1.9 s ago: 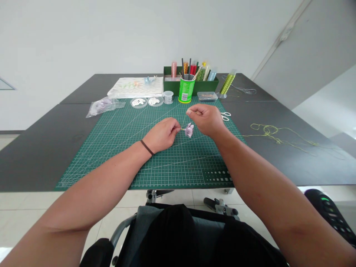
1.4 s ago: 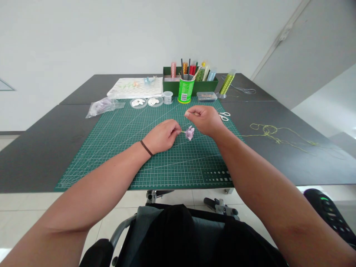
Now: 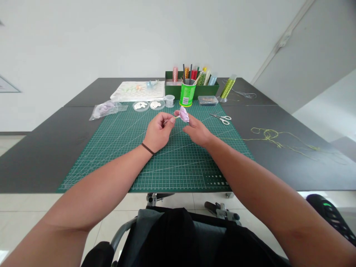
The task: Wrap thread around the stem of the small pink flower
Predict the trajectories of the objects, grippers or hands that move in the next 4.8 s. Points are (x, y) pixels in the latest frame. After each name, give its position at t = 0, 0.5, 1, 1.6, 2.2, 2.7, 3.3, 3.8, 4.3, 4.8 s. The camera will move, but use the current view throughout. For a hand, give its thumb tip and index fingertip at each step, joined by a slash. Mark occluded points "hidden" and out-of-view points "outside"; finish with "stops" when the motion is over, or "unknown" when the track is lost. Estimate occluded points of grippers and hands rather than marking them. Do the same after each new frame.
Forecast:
small pink flower: (184, 115) (179, 111) (182, 112) (179, 111) (179, 111) (183, 116) (189, 132) (190, 136) (190, 132) (186, 122)
left hand: (174, 119)/(173, 122) (170, 116)/(169, 117) (172, 118)/(172, 119) (170, 118)/(170, 120) (170, 118)/(171, 117) (175, 123)/(175, 126) (179, 131)/(179, 133) (179, 133)/(179, 136) (179, 130)/(178, 133) (175, 123)/(175, 126)
right hand: (182, 128)/(172, 119) (174, 131)/(175, 135) (175, 132)/(175, 136) (181, 126)/(179, 128) (181, 128)/(180, 131) (184, 123)/(181, 124) (190, 115)/(187, 117) (186, 119)/(185, 120) (182, 126)/(182, 127) (177, 132)/(180, 133)

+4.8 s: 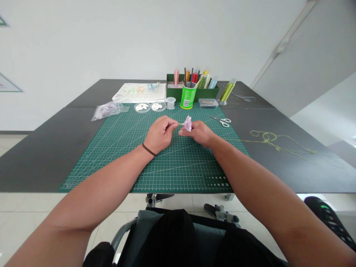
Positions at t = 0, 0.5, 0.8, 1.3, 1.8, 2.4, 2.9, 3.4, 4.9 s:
small pink flower: (187, 124) (181, 116) (182, 116) (185, 121) (189, 133) (191, 135) (193, 135) (191, 128) (183, 114)
left hand: (177, 124)/(177, 128) (171, 120)/(172, 121) (172, 120)/(173, 121) (176, 126)/(176, 130) (179, 132)/(179, 135) (180, 132)/(180, 136) (181, 132)/(181, 136) (180, 128)/(181, 130) (173, 118)/(174, 121)
right hand: (179, 133)/(181, 135) (176, 135)/(176, 136) (176, 135)/(176, 136) (181, 127)/(180, 131) (187, 120)/(185, 121) (186, 121)/(186, 122) (183, 126)/(183, 127) (178, 132)/(184, 134) (176, 130)/(179, 134)

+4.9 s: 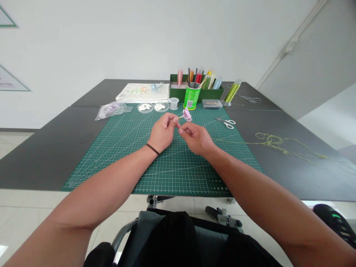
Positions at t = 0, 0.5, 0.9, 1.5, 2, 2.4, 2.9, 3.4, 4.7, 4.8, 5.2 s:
small pink flower: (187, 115) (188, 116) (187, 118) (187, 126) (194, 134) (196, 135) (197, 137) (196, 131) (186, 119) (187, 120) (187, 129)
left hand: (176, 119)/(178, 122) (176, 121)/(178, 122) (178, 123)/(178, 124) (182, 127)/(182, 129) (184, 132)/(184, 135) (184, 133)/(184, 136) (185, 134)/(185, 137) (184, 130)/(183, 134) (175, 122)/(177, 125) (176, 124)/(177, 126) (178, 128)/(179, 131)
right hand: (180, 131)/(182, 135) (180, 131)/(182, 136) (183, 132)/(185, 137) (190, 124)/(187, 127) (193, 120)/(191, 123) (193, 119)/(193, 121) (191, 120)/(192, 124) (184, 129)/(186, 131) (180, 136)/(180, 141) (180, 135)/(181, 140) (187, 125)/(185, 129)

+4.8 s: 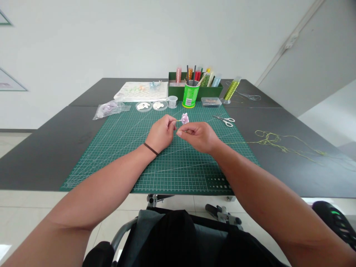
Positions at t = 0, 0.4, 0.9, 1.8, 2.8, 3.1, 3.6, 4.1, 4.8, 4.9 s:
small pink flower: (185, 119) (185, 127) (189, 131) (193, 136) (193, 129) (191, 126) (184, 114) (183, 112) (186, 117) (187, 119)
left hand: (174, 123)/(175, 124) (176, 126)/(177, 130) (178, 130)/(179, 133) (182, 133)/(181, 137) (180, 127)/(180, 130) (180, 126)/(179, 128) (173, 117)/(174, 120) (172, 117)/(173, 119) (175, 122)/(176, 125) (177, 124)/(177, 127)
right hand: (178, 133)/(179, 139) (184, 124)/(183, 128) (188, 120)/(187, 123) (188, 119)/(189, 122) (179, 133)/(186, 136) (177, 135)/(183, 139) (176, 129)/(172, 120) (176, 132)/(176, 135) (183, 130)/(180, 132) (184, 128)/(181, 130)

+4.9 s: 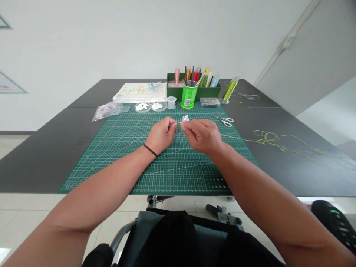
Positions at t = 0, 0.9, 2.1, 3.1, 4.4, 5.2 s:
small pink flower: (185, 119) (193, 138) (193, 132) (178, 113) (188, 134) (195, 138)
left hand: (175, 125)/(176, 128) (180, 135)/(181, 139) (181, 131)/(180, 134) (168, 117)/(169, 119) (178, 132)/(178, 135) (183, 136)/(181, 139)
right hand: (183, 129)/(179, 131) (191, 118)/(186, 119) (183, 124)/(185, 126) (175, 138)/(175, 140) (185, 124)/(183, 126) (191, 117)/(191, 119)

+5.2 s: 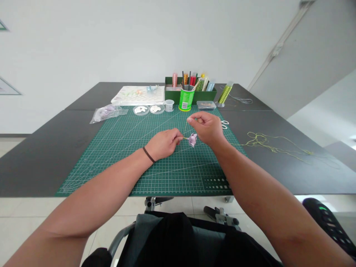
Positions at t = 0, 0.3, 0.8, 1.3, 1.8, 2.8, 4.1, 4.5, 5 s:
small pink flower: (192, 139) (193, 139) (193, 139) (192, 136) (189, 130) (180, 117) (183, 115) stops
left hand: (181, 138)/(180, 141) (181, 138)/(180, 141) (182, 137)/(180, 142) (180, 135)/(179, 139) (178, 131)/(178, 133) (171, 120)/(172, 122) (179, 126)/(180, 123) (176, 123)/(178, 124) (179, 126)/(178, 126)
right hand: (189, 119)/(189, 122) (189, 119)/(189, 122) (189, 119)/(190, 122) (185, 124)/(187, 126) (178, 132)/(182, 135) (174, 127)/(173, 121) (178, 120)/(179, 122) stops

